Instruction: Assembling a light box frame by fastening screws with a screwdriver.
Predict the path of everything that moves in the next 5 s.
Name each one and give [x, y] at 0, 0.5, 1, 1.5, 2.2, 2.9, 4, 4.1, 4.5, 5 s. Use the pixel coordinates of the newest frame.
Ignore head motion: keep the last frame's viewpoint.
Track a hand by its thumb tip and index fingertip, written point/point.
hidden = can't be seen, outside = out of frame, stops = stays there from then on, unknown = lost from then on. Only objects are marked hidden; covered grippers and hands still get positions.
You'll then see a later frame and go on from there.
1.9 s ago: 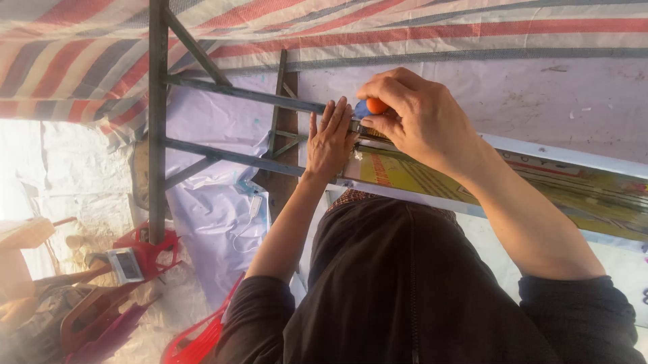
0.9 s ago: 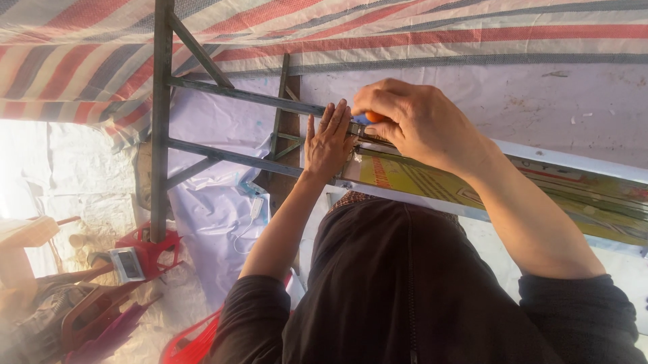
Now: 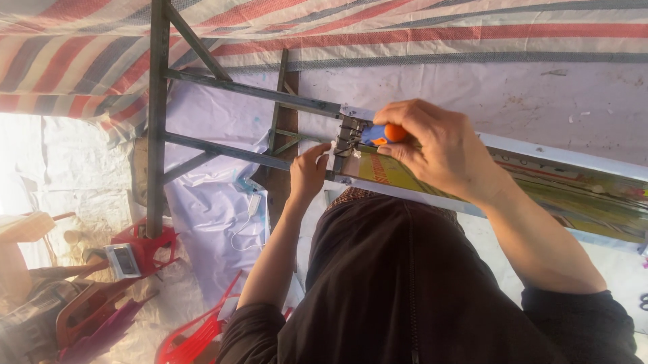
blue and orange screwdriver: [375, 133] [357, 162] [354, 174] [354, 176] [345, 175] [345, 190] [360, 184] [364, 187] [365, 183] [391, 161]
left hand: [323, 158]/[330, 147] [324, 180]/[328, 168] [339, 179]/[334, 176] [337, 178]/[333, 178] [335, 188]/[340, 178] [336, 192]/[341, 179] [336, 196]/[341, 171] [337, 197]/[341, 171] [338, 198]/[341, 171] [332, 169]/[330, 151]
right hand: [379, 151]/[380, 121] [358, 174]/[356, 151] [353, 184]/[350, 163] [353, 188]/[347, 167] [336, 188]/[340, 161] [338, 211]/[343, 187] [363, 203]/[366, 177] [366, 214]/[353, 186] [360, 206]/[369, 174] [407, 173]/[410, 153]

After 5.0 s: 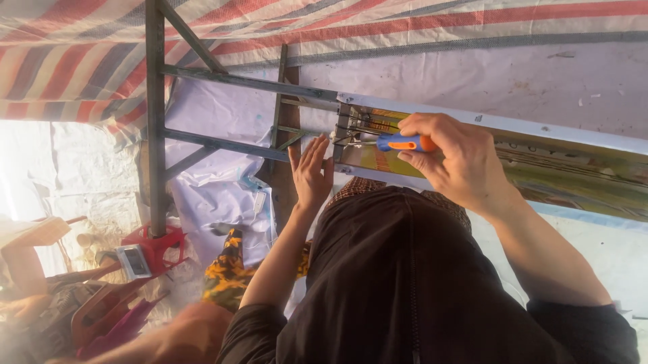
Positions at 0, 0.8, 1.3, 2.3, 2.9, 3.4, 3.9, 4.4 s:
blue and orange screwdriver: [386, 143] [367, 141] [365, 138] [347, 150] [342, 149] [332, 149] [344, 137] [415, 128]
left hand: [331, 159]/[329, 141] [335, 151]/[335, 140] [337, 150]/[338, 145] [332, 149]/[338, 139] [334, 150]/[338, 138] [337, 159]/[334, 159] [331, 151]/[328, 136] [346, 142]/[329, 147]
right hand: [402, 155]/[405, 134] [370, 155]/[370, 136] [372, 149]/[371, 130] [339, 159]/[342, 142] [333, 153]/[340, 142] [324, 152]/[334, 154] [331, 141]/[339, 130] [419, 128]/[437, 116]

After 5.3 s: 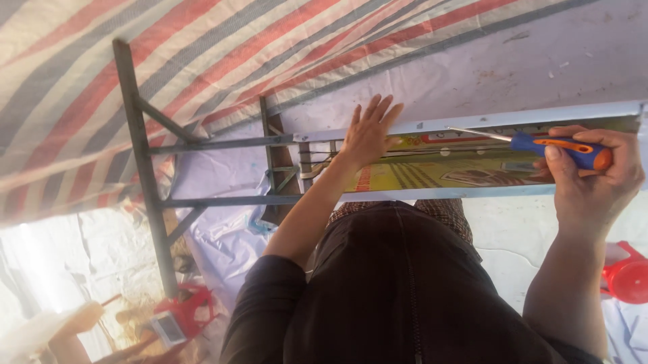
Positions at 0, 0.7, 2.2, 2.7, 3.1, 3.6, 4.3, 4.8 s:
blue and orange screwdriver: [529, 143] hidden [486, 92] [534, 87] [521, 92] [523, 92] [530, 93] [472, 97]
left hand: [398, 141]/[398, 104] [469, 124]/[467, 116] [459, 135]/[459, 119] [484, 131]/[479, 113] [488, 131]/[481, 120] [500, 127]/[497, 116] [466, 130]/[463, 113] [457, 133]/[454, 118]

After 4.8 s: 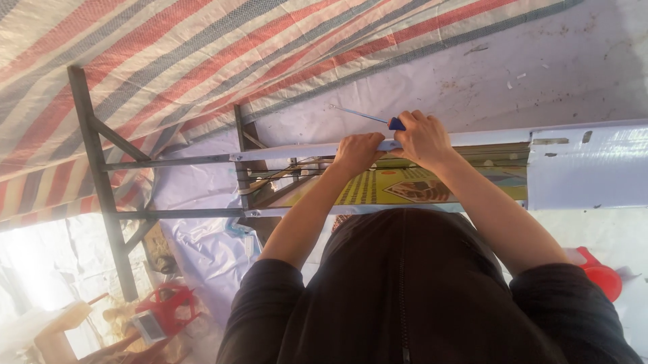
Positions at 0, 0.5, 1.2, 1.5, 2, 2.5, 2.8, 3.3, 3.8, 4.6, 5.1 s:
blue and orange screwdriver: [390, 123] [408, 123] [401, 120] [402, 120] [424, 115] [449, 132] [425, 128] [410, 136] [462, 142] [492, 181] [523, 187]
left hand: [382, 154]/[380, 140] [388, 153]/[387, 140] [389, 155]/[385, 142] [390, 149]/[388, 141] [387, 149]/[390, 140] [372, 177]/[386, 149] [376, 184]/[382, 164] [373, 155]/[367, 137] [393, 155]/[388, 136] [420, 148]/[420, 129] [444, 157]/[451, 119]
right hand: [393, 151]/[403, 139] [410, 145]/[405, 136] [403, 152]/[412, 141] [401, 150]/[410, 139] [423, 139]/[415, 130] [421, 146]/[426, 133] [399, 144]/[405, 143] [404, 154]/[408, 150] [437, 145]/[429, 142] [477, 183]/[467, 175] [504, 190]/[493, 182]

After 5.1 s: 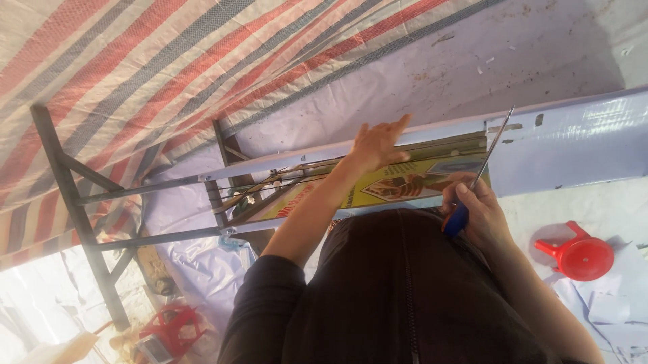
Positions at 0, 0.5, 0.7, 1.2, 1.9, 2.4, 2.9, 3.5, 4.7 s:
blue and orange screwdriver: [477, 179] [474, 150] [453, 133] [442, 133] [459, 129] [456, 132] [472, 128] [425, 138] [366, 150]
left hand: [406, 156]/[408, 118] [414, 145]/[410, 135] [416, 149]/[410, 136] [417, 144]/[415, 132] [419, 145]/[415, 133] [431, 148]/[428, 124] [439, 142]/[435, 129] [353, 155]/[353, 140] [319, 162]/[309, 140]
right hand: [459, 185]/[450, 177] [471, 152]/[470, 154] [441, 141]/[443, 130] [430, 144]/[436, 130] [449, 141]/[454, 126] [448, 142]/[453, 127] [460, 141]/[465, 124] [414, 150]/[413, 132] [366, 155]/[368, 144]

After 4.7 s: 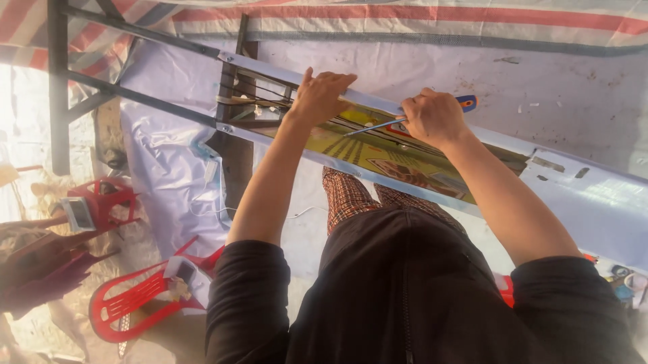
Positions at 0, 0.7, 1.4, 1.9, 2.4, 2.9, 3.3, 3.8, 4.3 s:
blue and orange screwdriver: [409, 118] [459, 121] [425, 143] [447, 187] [434, 180] [421, 170] [421, 169] [439, 186] [399, 108]
left hand: [354, 107]/[356, 78] [382, 129]/[394, 97] [372, 137]/[399, 114] [394, 116]/[407, 109] [391, 110]/[395, 108] [400, 105]/[401, 108] [398, 113]/[402, 112] [386, 118]/[394, 107] [349, 96]/[354, 89]
right hand: [405, 123]/[414, 113] [438, 121]/[435, 127] [405, 139]/[405, 146] [425, 180]/[421, 173] [405, 180]/[412, 171] [395, 167]/[402, 161] [395, 167]/[402, 162] [419, 175]/[408, 185] [398, 107]/[390, 98]

